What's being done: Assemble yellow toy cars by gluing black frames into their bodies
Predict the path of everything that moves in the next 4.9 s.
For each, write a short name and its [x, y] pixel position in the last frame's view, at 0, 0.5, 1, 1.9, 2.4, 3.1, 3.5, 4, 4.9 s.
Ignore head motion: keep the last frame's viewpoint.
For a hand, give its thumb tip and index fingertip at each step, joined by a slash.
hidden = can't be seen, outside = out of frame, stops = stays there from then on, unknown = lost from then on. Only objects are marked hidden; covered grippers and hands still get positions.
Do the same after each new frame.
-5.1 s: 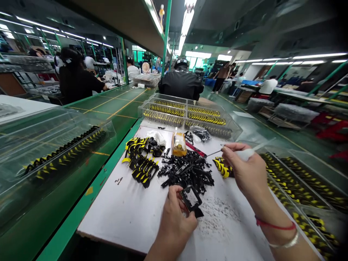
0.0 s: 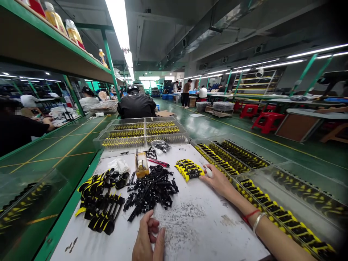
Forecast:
small white glue bottle: [209, 172] [207, 190] [203, 217] [180, 229] [186, 213] [174, 182] [178, 213] [175, 228] [181, 226]
yellow and black toy car body: hidden [97, 228] [102, 211] [151, 243] [155, 225] [156, 228] [157, 230] [158, 237] [152, 224]
small black plastic frame piece: hidden hidden hidden hidden hidden [166, 183] [161, 217] [161, 227] [161, 220]
left hand: [160, 225]/[151, 213] [134, 230]/[141, 223] [110, 211]/[111, 210] [147, 235]/[147, 232] [155, 229]/[149, 215] [153, 228]/[148, 213] [153, 229]/[154, 220] unknown

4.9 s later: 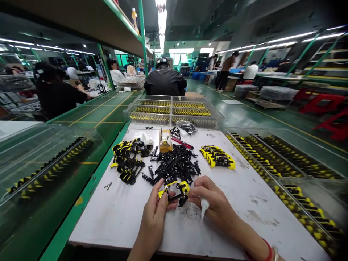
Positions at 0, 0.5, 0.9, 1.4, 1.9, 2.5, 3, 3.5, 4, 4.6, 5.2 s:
small white glue bottle: [204, 204] [196, 208] [195, 201] [190, 195] [191, 195] [197, 189] [198, 191] [198, 193] [197, 189] [197, 193] [200, 192]
yellow and black toy car body: [175, 193] [176, 190] [173, 193] [174, 194] [172, 192] [177, 195] [177, 196] [177, 198] [178, 198] [177, 197] [182, 195]
small black plastic frame piece: [183, 193] [178, 194] [175, 197] [175, 198] [175, 196] [178, 199] [178, 200] [179, 202] [178, 201] [178, 201] hidden
left hand: [166, 192]/[163, 180] [168, 195]/[169, 182] [167, 193]/[169, 184] [167, 189]/[173, 186] [173, 194]/[171, 184] [174, 195]/[172, 186] [175, 197]/[172, 186] [176, 198]/[170, 184] [168, 192]/[171, 185] [175, 198]/[166, 184] [177, 209]/[183, 198]
right hand: [193, 197]/[189, 199] [193, 196]/[184, 197] [193, 197]/[185, 197] [189, 197]/[185, 196] [188, 196]/[185, 196] [184, 192]/[183, 191] [185, 196]/[185, 192] [184, 198]/[185, 196] [183, 196]/[185, 194] [184, 201]/[185, 193] [184, 197]/[188, 190]

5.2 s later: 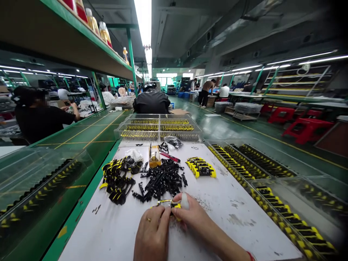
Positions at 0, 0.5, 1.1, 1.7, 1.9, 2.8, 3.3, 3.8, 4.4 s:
small white glue bottle: [185, 202] [186, 200] [170, 189] [172, 183] [173, 178] [175, 193] stops
yellow and black toy car body: [169, 206] [169, 212] [168, 212] [168, 211] [162, 206] stops
left hand: [164, 220]/[169, 208] [164, 219]/[170, 209] [166, 217]/[157, 196] [165, 227]/[162, 201] [161, 218]/[155, 198] stops
right hand: [171, 208]/[175, 201] [174, 206]/[174, 208] [165, 194]/[166, 197] [164, 188]/[165, 184] [169, 179]/[169, 177] [168, 191]/[168, 188] stops

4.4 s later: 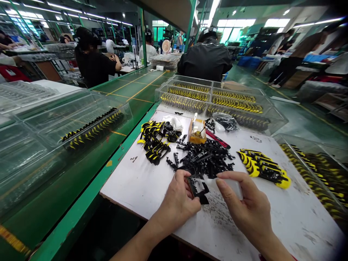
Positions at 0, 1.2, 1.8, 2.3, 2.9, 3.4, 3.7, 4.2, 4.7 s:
small white glue bottle: [232, 188] [243, 190] [240, 191] [242, 191] [241, 186] [223, 182] [229, 181] [242, 158] [214, 126]
right hand: [219, 181]/[220, 178] [229, 185]/[228, 182] [226, 186]/[226, 184] [227, 185]/[227, 182] [232, 178]/[231, 176] [223, 175]/[223, 173] [230, 173]/[230, 171] [237, 155]/[238, 156] [203, 126]/[204, 126]

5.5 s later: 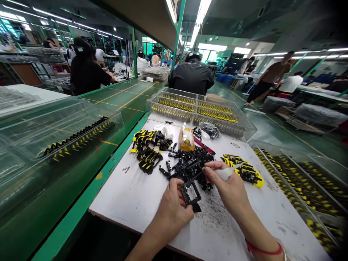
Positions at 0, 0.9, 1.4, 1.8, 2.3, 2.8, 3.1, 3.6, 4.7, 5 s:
small white glue bottle: [224, 174] [223, 179] [226, 178] [253, 154] [200, 140] [226, 199] [243, 206] [247, 219] [232, 215] [269, 208]
yellow and black toy car body: [191, 194] [190, 194] [190, 194] [192, 195] [192, 197] [201, 199] [219, 196] [210, 197] [207, 202] [238, 194]
small black plastic frame piece: hidden hidden hidden hidden hidden hidden hidden [213, 203] [209, 206] [237, 197]
thin metal pick tool: [197, 175] [200, 186] [202, 185] [221, 148] [191, 137] hidden hidden hidden hidden hidden
left hand: [190, 207]/[185, 185] [191, 206]/[184, 184] [191, 206]/[184, 184] [188, 207]/[185, 186] [185, 209]/[184, 186] [189, 200]/[200, 189] [202, 201]/[219, 200] [205, 199]/[195, 187] [200, 202]/[197, 194] [206, 201]/[191, 182]
right hand: [205, 167]/[205, 166] [205, 176]/[205, 174] [207, 175]/[207, 172] [228, 144]/[230, 143] [197, 140]/[193, 136] [209, 197]/[204, 187] [226, 203]/[230, 203] [231, 207]/[229, 197] [221, 211]/[220, 202] [252, 204]/[251, 196]

